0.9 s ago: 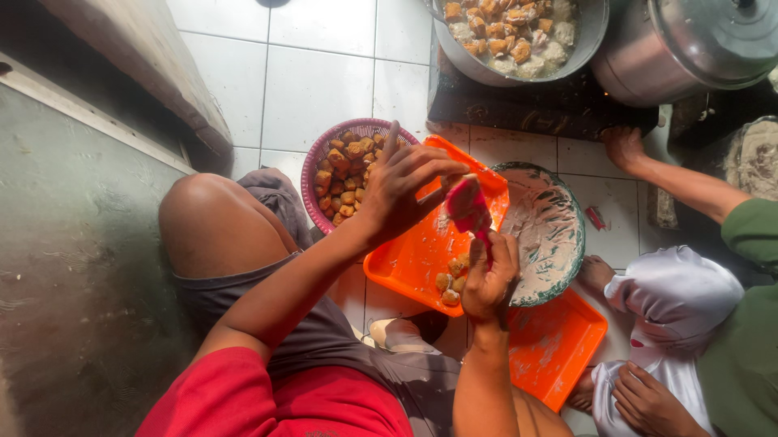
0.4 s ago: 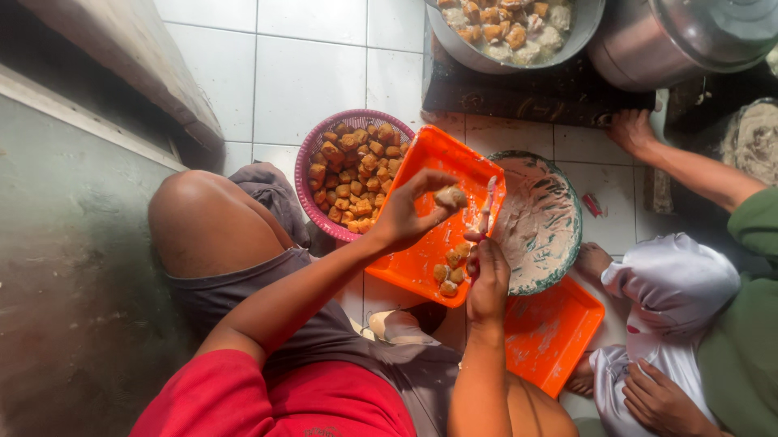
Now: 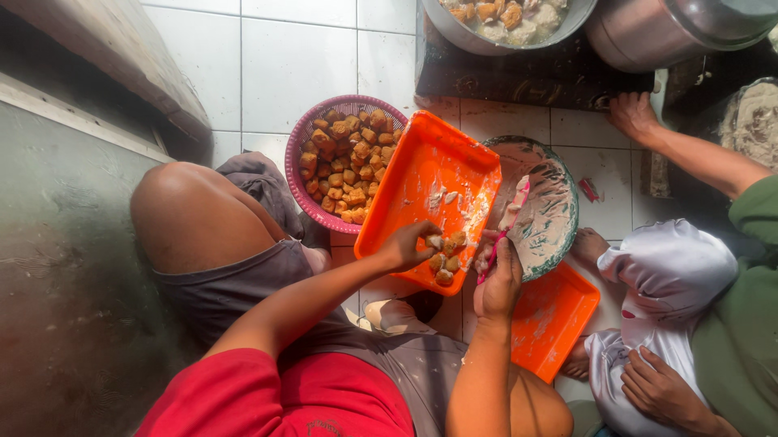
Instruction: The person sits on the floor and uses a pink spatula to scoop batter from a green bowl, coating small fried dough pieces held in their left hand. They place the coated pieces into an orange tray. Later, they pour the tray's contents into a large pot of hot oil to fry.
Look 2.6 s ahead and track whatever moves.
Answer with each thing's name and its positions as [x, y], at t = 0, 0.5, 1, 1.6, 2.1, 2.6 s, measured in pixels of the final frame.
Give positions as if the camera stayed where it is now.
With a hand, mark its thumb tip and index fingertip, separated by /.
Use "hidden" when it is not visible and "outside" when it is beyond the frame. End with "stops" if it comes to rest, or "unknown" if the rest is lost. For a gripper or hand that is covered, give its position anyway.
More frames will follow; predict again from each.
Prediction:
pink spatula: [509, 216] [543, 231] [518, 224] [491, 247] [541, 216] [527, 207]
fried dough piece: [434, 242] [425, 252] [417, 262] [417, 262] [417, 262] hidden
fried dough piece: hidden hidden hidden hidden [419, 142] [476, 222]
left hand: [435, 250]/[437, 232] [434, 259]/[435, 245] [371, 149]/[368, 139] [312, 162]/[310, 143] [415, 156]/[421, 146] [486, 230]/[489, 207]
right hand: [506, 240]/[488, 233] [540, 247]/[515, 239] [515, 245]/[515, 237] [490, 252]/[486, 247] [523, 227]/[516, 236] [494, 227]/[490, 227]

